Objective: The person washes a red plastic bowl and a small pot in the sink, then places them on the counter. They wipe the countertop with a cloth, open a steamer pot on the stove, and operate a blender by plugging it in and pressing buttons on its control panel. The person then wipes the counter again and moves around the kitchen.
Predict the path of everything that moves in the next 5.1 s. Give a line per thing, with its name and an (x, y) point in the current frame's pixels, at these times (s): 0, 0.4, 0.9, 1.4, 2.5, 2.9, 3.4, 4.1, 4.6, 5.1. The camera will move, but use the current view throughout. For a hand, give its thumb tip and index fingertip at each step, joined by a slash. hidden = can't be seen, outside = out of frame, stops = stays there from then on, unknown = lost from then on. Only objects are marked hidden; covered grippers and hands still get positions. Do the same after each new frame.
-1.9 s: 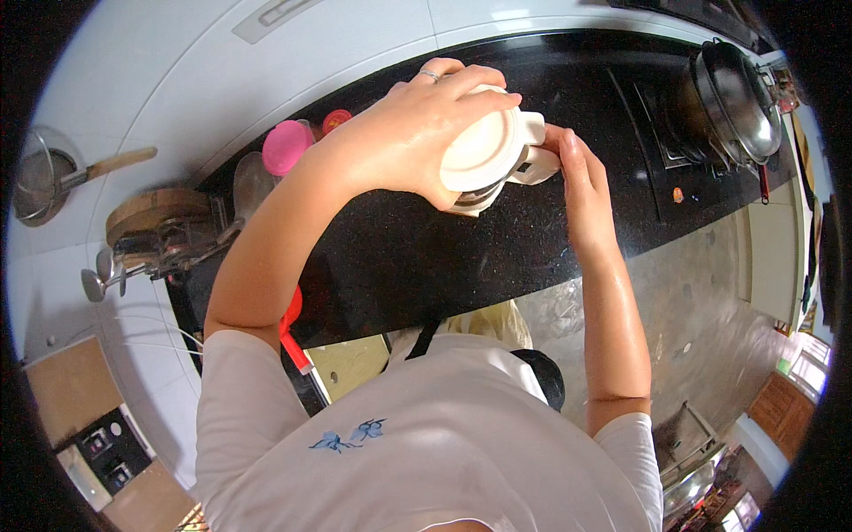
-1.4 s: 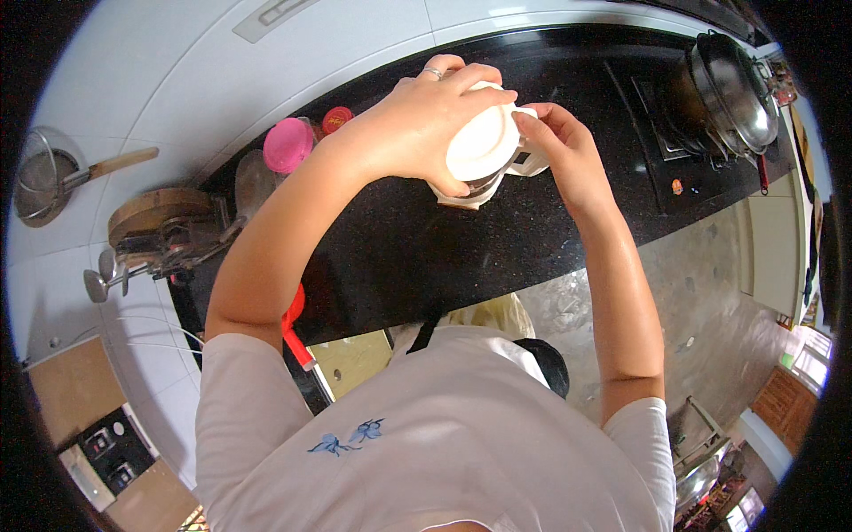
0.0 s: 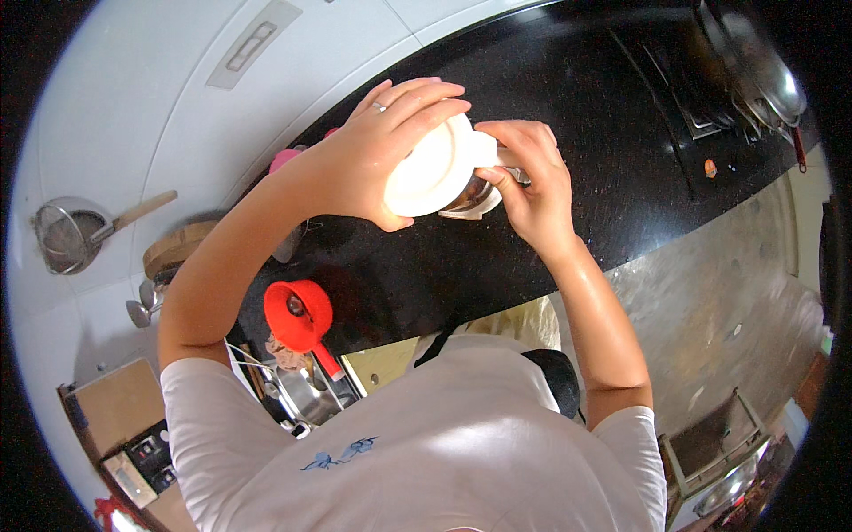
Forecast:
cream blender with glass jug: (466, 193) (453, 186) (464, 173) (463, 167) (421, 84) (391, 115) (391, 115) hidden hidden hidden
round white blender lid: (429, 162) (387, 157) (413, 150) (421, 147) (340, 71) (340, 71) hidden hidden hidden hidden
red plastic bowl with handle: (298, 314) (298, 314) (298, 314) (298, 314) (298, 314) (302, 298) (302, 404) (357, 474) (361, 463) (349, 474)
small metal ladle: (297, 307) (297, 307) (297, 307) (297, 307) (297, 307) (297, 307) (323, 358) (342, 426) hidden hidden
left hand: (404, 202)/(466, 108) (406, 222)/(361, 71) (387, 151)/(416, 117) (484, 207)/(416, 135) (339, 284)/(293, 287) (344, 321)/(344, 319) (349, 435)/(349, 427) (382, 476)/(388, 474) (393, 475)/(392, 474) (384, 483)/(375, 487)
right hand: (480, 169)/(484, 131) (519, 162)/(529, 129) (562, 147)/(542, 136) (557, 138)/(534, 136) (468, 35)/(488, 35) (409, 211)/(415, 181) (307, 405)/(299, 396) (336, 448)/(335, 443) (360, 447)/(364, 446) (354, 445)/(362, 446)

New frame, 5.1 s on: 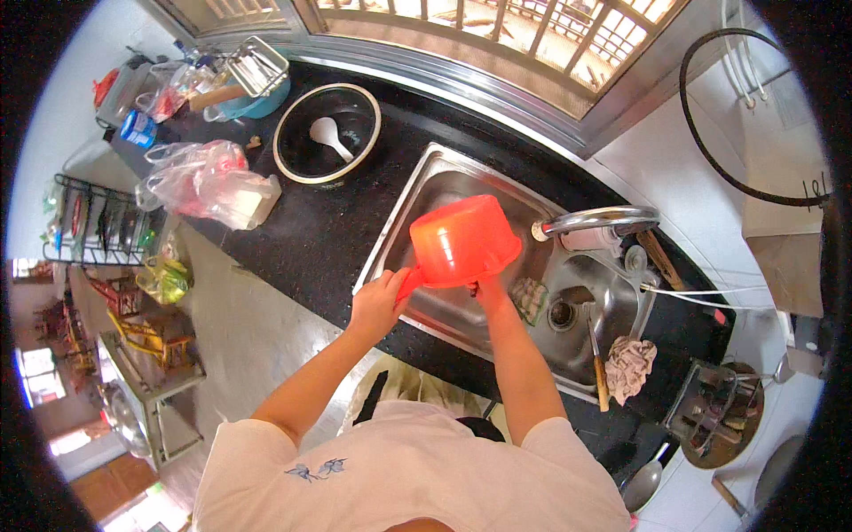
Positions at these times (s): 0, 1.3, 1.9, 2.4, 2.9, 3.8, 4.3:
red plastic bowl with handle: (463, 241) (465, 242) (497, 249) (481, 252) (482, 240) (481, 241) (510, 238)
small metal ladle: hidden hidden hidden (492, 200) (490, 206) (528, 234) (566, 314)
left hand: (406, 296)/(406, 269) (457, 320)/(453, 304) (481, 320)/(478, 309) (464, 302)/(470, 303) (462, 287)/(467, 297) (486, 272)/(485, 266) (504, 254)/(503, 250)
right hand: (480, 249)/(471, 260) (596, 268)/(598, 259) (589, 271)/(591, 267) (517, 252)/(502, 253) (518, 232)/(512, 226) (542, 252)/(547, 246) (600, 272)/(595, 270)

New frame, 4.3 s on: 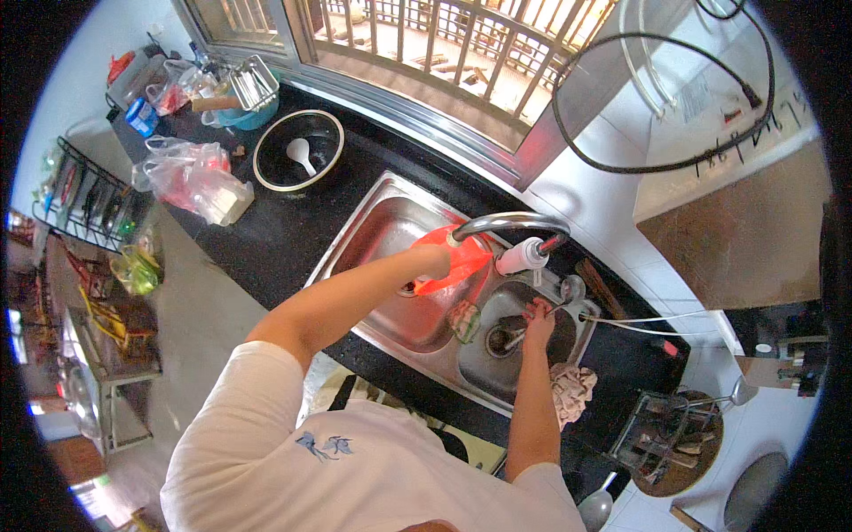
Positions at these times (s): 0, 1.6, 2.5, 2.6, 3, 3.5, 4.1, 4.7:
red plastic bowl with handle: (450, 259) (344, 285) (183, 106) (184, 105) (187, 105) (241, 142) (390, 211) (409, 246)
small metal ladle: (506, 340) (438, 288) (253, 60) (258, 58) (244, 69) stops
left hand: (443, 273)/(443, 270) (306, 325)/(313, 301) (154, 171)/(172, 160) (154, 169)/(172, 159) (150, 165)/(171, 157) (206, 209)/(229, 196) (337, 247)/(349, 239) (357, 285)/(367, 271)
right hand: (540, 301)/(535, 299) (455, 304)/(462, 297) (289, 81)/(298, 80) (288, 81)/(296, 81) (272, 77)/(273, 81) (227, 144)/(249, 143) (364, 274)/(381, 267) (419, 237)/(415, 230)

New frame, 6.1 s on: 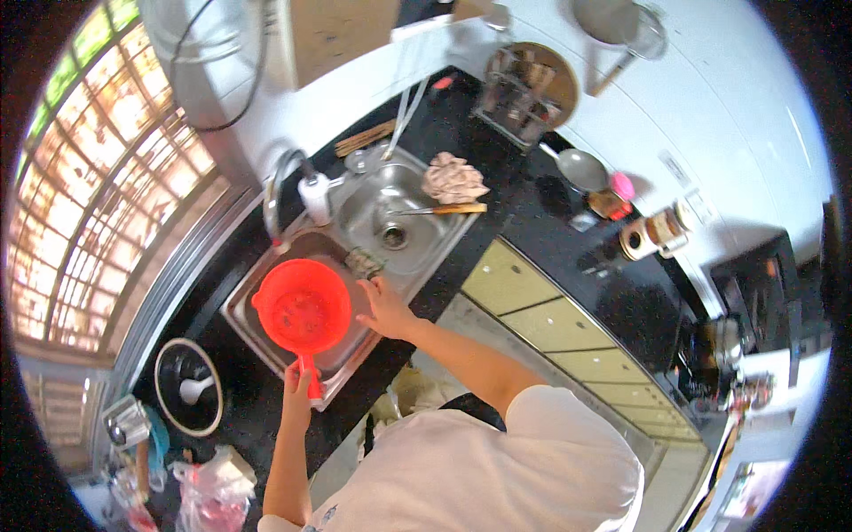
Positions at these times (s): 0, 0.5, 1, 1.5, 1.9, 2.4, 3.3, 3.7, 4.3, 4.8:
red plastic bowl with handle: (304, 306) (491, 225) (541, 199) (546, 203) (541, 203) (556, 185) (570, 173) stops
small gray metal pan: (582, 169) (582, 169) (576, 173) (564, 178) (557, 177) (581, 160) (591, 152) stops
left hand: (310, 371)/(304, 359) (473, 288)/(461, 278) (527, 247)/(511, 241) (526, 226)/(517, 222) (524, 224)/(519, 222) (560, 192)/(556, 190) (560, 171)/(558, 174) (528, 189)/(517, 188) (396, 273)/(398, 276) (384, 309)/(365, 284)
right hand: (361, 315)/(364, 282) (537, 240)/(543, 249) (574, 195)/(566, 202) (576, 213)/(568, 222) (577, 205)/(572, 221) (576, 202)/(570, 198) (576, 193)/(564, 190) (552, 221)/(546, 224) (420, 269)/(423, 263) (444, 214)/(442, 196)

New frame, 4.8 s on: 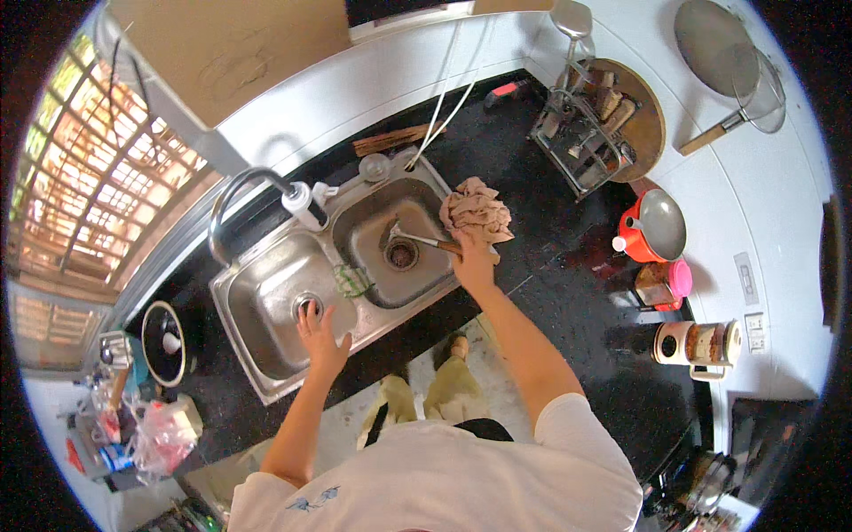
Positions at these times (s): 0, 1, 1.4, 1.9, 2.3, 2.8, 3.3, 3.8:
pinkish-beige cloth: (475, 213) (511, 227) (504, 245) (584, 316) (588, 403) (547, 334) (595, 394) (616, 427)
left hand: (346, 339)/(332, 310) (483, 222)/(501, 191) (501, 252)/(514, 228) (590, 335)/(606, 320) (586, 415)/(607, 410) (542, 354)/(561, 335) (591, 423)/(609, 410) (614, 447)/(631, 438)
right hand: (452, 253)/(456, 232) (546, 256)/(559, 245) (515, 261)/(526, 240) (595, 344)/(609, 330) (579, 424)/(593, 421) (560, 358)/(569, 346) (601, 430)/(609, 422) (618, 462)/(631, 456)

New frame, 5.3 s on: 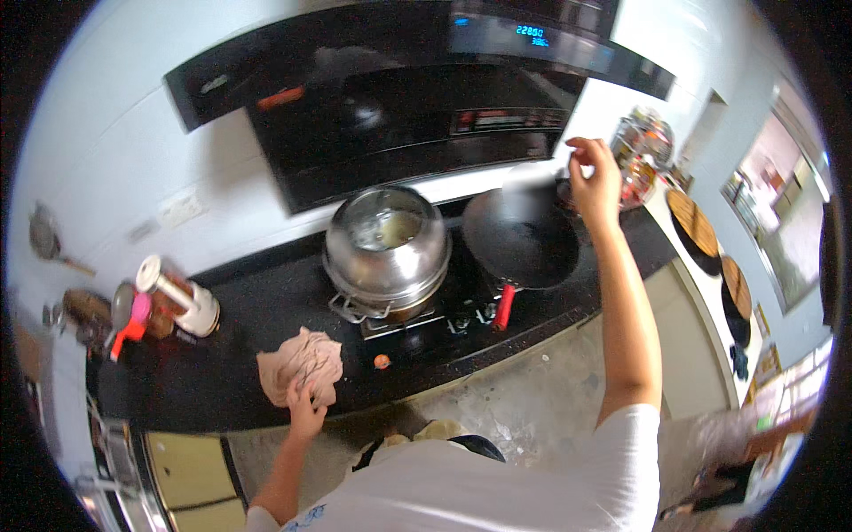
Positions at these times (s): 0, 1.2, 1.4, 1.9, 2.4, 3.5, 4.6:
pinkish-beige cloth: (301, 368) (426, 311) (393, 212) (384, 210) (365, 222) (532, 190) (552, 204)
domed steel steamer lid: (386, 239) (386, 239) (386, 239) (386, 256) (384, 252) (508, 216) (520, 239)
left hand: (322, 405)/(310, 381) (400, 335)/(380, 298) (357, 225)/(352, 194) (349, 220)/(348, 192) (300, 266)/(290, 232) (328, 331)/(321, 314) (386, 342)/(387, 327)
right hand: (570, 161)/(569, 145) (443, 305)/(426, 290) (421, 197)/(416, 164) (401, 219)/(360, 194) (375, 204)/(360, 210) (537, 184)/(525, 161) (570, 180)/(573, 167)

